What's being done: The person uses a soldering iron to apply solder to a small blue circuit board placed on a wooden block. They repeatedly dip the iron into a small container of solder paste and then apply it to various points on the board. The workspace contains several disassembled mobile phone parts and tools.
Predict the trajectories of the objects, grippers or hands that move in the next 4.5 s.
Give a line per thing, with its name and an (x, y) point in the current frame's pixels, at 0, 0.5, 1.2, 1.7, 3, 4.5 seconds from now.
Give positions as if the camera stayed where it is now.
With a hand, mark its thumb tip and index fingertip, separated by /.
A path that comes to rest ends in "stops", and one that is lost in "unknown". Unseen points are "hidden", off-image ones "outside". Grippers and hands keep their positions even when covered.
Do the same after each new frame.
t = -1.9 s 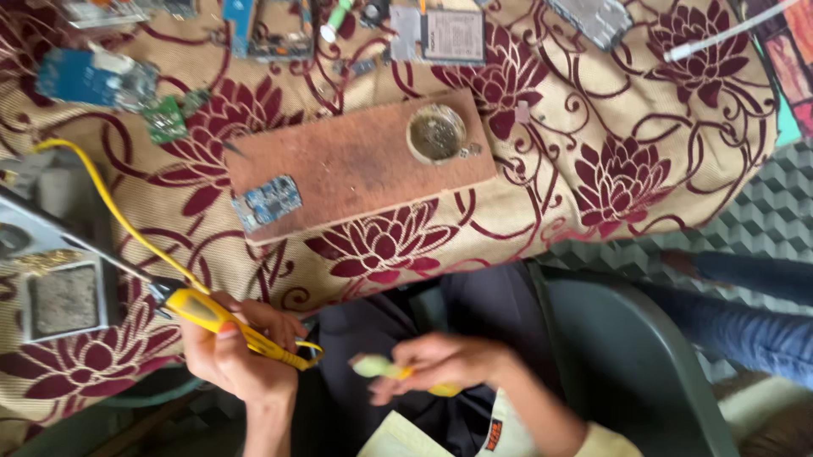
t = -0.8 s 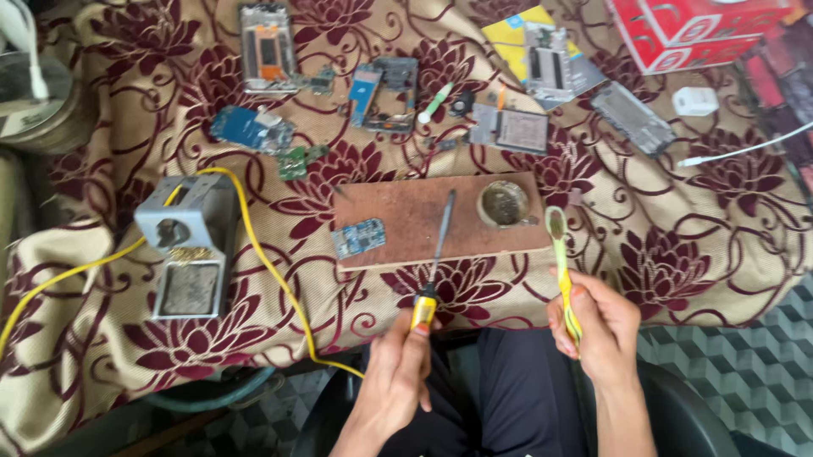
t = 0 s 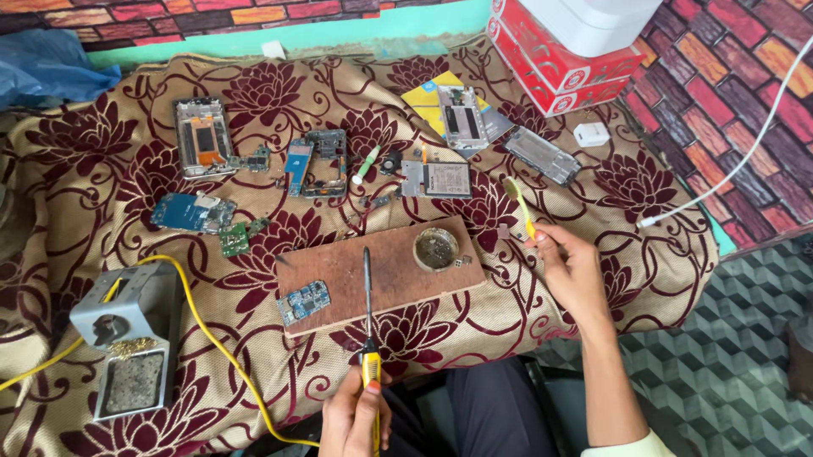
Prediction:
yellow soldering iron: (371, 364) (386, 367) (441, 328) (531, 288) (506, 274) (473, 298)
yellow-green toothbrush: (527, 223) (544, 235) stops
left hand: (370, 381)/(388, 380) (402, 393)/(396, 382) (286, 321)/(273, 320) (314, 322)/(280, 298) stops
right hand: (538, 235)/(531, 225) (441, 353)/(429, 344) (462, 346)/(454, 318) (542, 306)/(544, 283) (521, 276)/(521, 265) (495, 299)/(480, 294)

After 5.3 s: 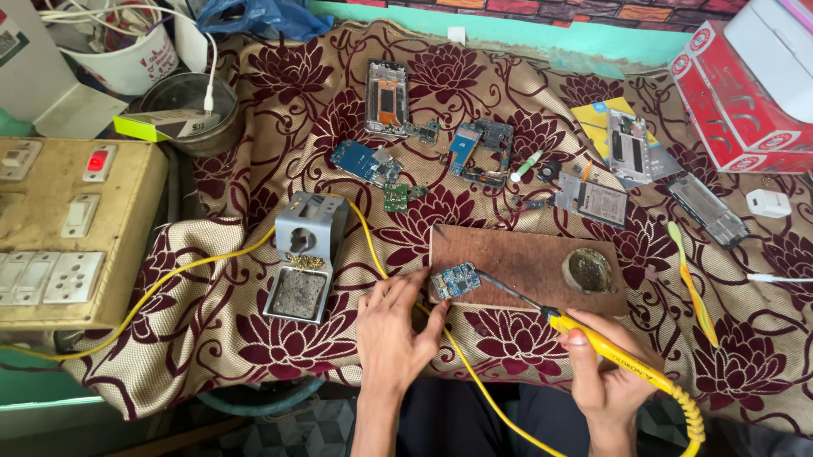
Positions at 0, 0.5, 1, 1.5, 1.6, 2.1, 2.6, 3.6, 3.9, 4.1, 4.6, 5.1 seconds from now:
yellow soldering iron: (561, 324) (541, 324) (539, 323) (539, 294) (537, 291) (582, 324) (525, 341) (523, 338) (521, 338) (525, 330) (580, 302) (576, 317)
left hand: (442, 306)/(424, 272) (440, 305)/(424, 276) (441, 306)/(424, 277) (439, 304)/(425, 277) (439, 304)/(425, 276) (440, 308)/(426, 280) (439, 311)/(423, 281) (435, 310)/(421, 283) (437, 310)/(421, 282) (435, 312)/(420, 283) (391, 293)/(384, 267) (400, 297)/(402, 282)
right hand: (576, 326)/(579, 308) (556, 329)/(556, 309) (555, 326)/(553, 305) (560, 305)/(542, 284) (562, 303)/(547, 285) (609, 330)/(594, 306) (536, 358)/(536, 330) (540, 353)/(536, 327) (537, 351)/(534, 325) (545, 341)/(540, 318) (611, 306)/(589, 290) (591, 329)/(584, 308)

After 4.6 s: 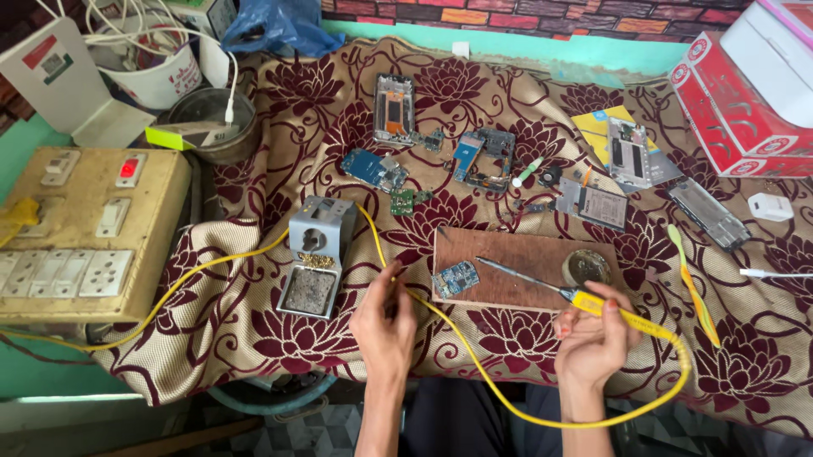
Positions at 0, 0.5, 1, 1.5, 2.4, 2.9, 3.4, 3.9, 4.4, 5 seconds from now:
yellow soldering iron: (583, 301) (580, 316) (578, 318) (581, 318) (551, 350) (566, 355) (580, 349) (577, 347) (557, 336) (587, 327)
yellow-green toothbrush: (691, 286) (691, 286) (691, 286) (691, 286) (691, 286) (682, 261) (655, 307) (668, 300) (706, 262) (706, 262)
left hand: (400, 287)/(394, 262) (409, 290)/(411, 277) (420, 282)/(417, 274) (421, 281)/(418, 273) (574, 391)/(571, 374) (594, 401)/(583, 377) (608, 405)/(592, 368) (604, 400)/(586, 366) (589, 394)/(566, 347) (595, 399)/(564, 343)
right hand: (613, 305)/(592, 289) (595, 328)/(588, 308) (595, 326)/(579, 306) (596, 325)/(579, 307) (565, 369)/(565, 340) (684, 285)/(687, 268) (671, 326)/(664, 304) (673, 320)/(669, 295) (654, 310)/(664, 289) (585, 354)/(599, 335)

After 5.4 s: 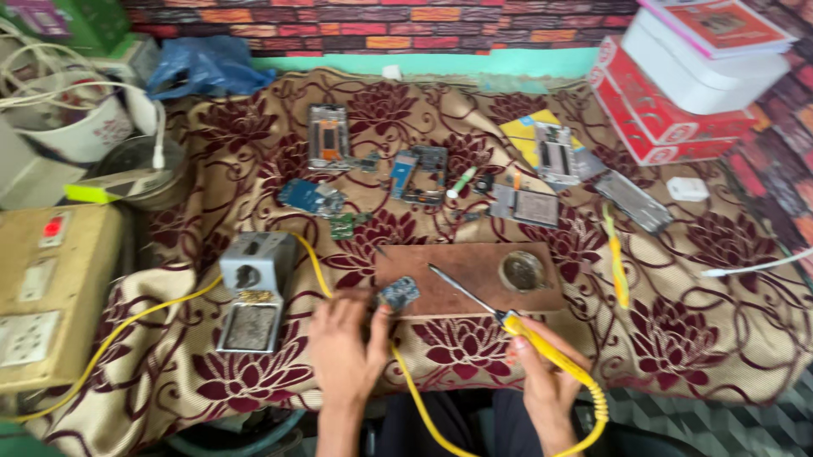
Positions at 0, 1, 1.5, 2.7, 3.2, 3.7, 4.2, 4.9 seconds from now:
yellow soldering iron: (514, 326) (584, 308) (585, 304) (566, 325) (565, 329) (566, 332) (543, 313) (539, 317)
left hand: (382, 307)/(368, 297) (398, 309)/(375, 287) (398, 310)/(375, 288) (396, 312)/(378, 287) (398, 310)/(378, 286) (400, 309)/(376, 283) (396, 311)/(373, 286) (392, 313)/(366, 288)
right hand: (519, 338)/(524, 314) (591, 314)/(595, 301) (593, 313)/(596, 298) (590, 326)/(571, 331) (590, 335)/(569, 320) (593, 340)/(571, 321) (566, 317)/(551, 304) (562, 320)/(545, 308)

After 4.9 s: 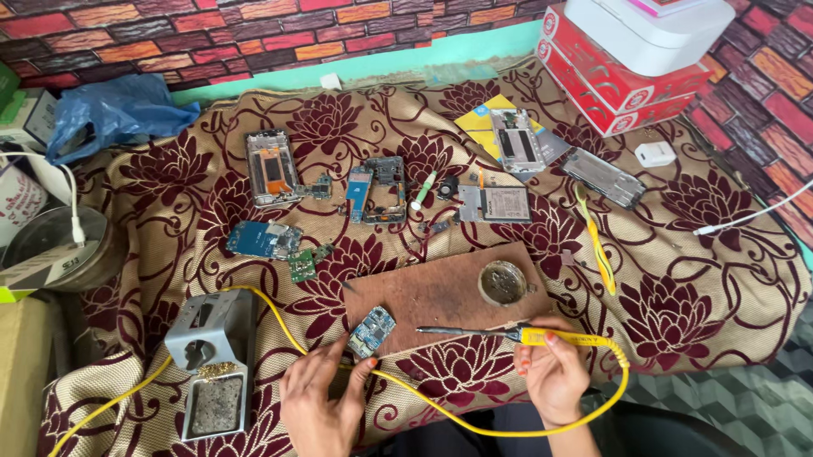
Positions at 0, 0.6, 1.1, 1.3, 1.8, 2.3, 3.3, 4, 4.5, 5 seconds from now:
yellow soldering iron: (531, 336) (529, 342) (530, 337) (534, 337) (536, 339) (535, 340) (542, 342) (468, 354) (438, 318) (423, 334)
left hand: (373, 361)/(341, 337) (371, 362)/(337, 336) (515, 424)/(491, 373) (498, 422)/(475, 361) (476, 403)/(449, 354) (463, 400)/(436, 350) (376, 361)/(342, 340) (376, 361)/(349, 338) (369, 361)/(344, 339) (369, 364)/(343, 339)
right hand: (556, 336)/(536, 325) (554, 342)/(534, 330) (555, 337)/(535, 329) (559, 339)/(540, 328) (562, 340)/(541, 328) (558, 341)/(537, 333) (568, 341)/(547, 331) (486, 353)/(483, 335) (447, 308)/(451, 308) (434, 333)/(428, 322)

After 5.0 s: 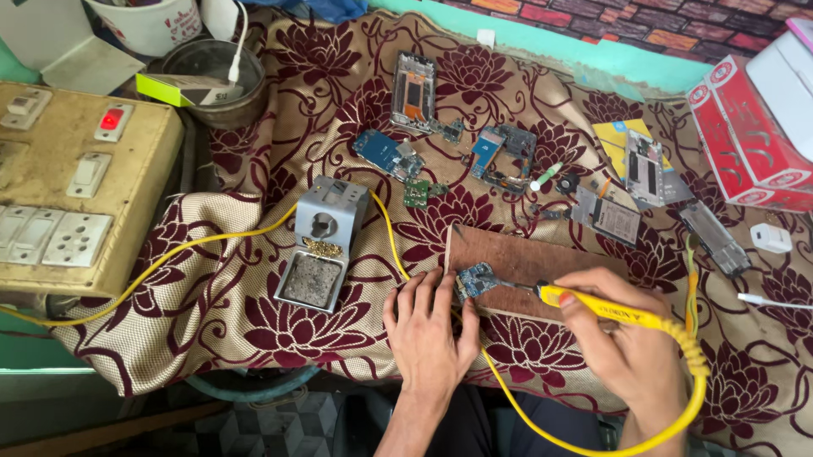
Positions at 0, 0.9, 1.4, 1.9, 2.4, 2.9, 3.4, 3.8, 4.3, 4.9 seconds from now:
yellow soldering iron: (553, 296) (599, 341) (584, 342) (581, 338) (583, 338) (577, 335) (579, 340) (580, 338) (586, 338) (589, 338)
left hand: (467, 303)/(447, 272) (494, 328)/(481, 290) (562, 392)/(555, 337) (558, 388)/(556, 331) (532, 367)/(519, 371) (579, 376)/(580, 331) (600, 327)/(586, 287) (562, 314)/(546, 263) (486, 306)/(453, 258) (482, 300)/(457, 263)
right hand: (567, 299)/(561, 286) (628, 355)/(613, 333) (611, 347)/(590, 334) (610, 342)/(588, 328) (612, 342)/(589, 329) (605, 340)/(583, 328) (604, 344)/(582, 334) (606, 342)/(586, 332) (611, 343)/(592, 329) (616, 346)/(597, 332)

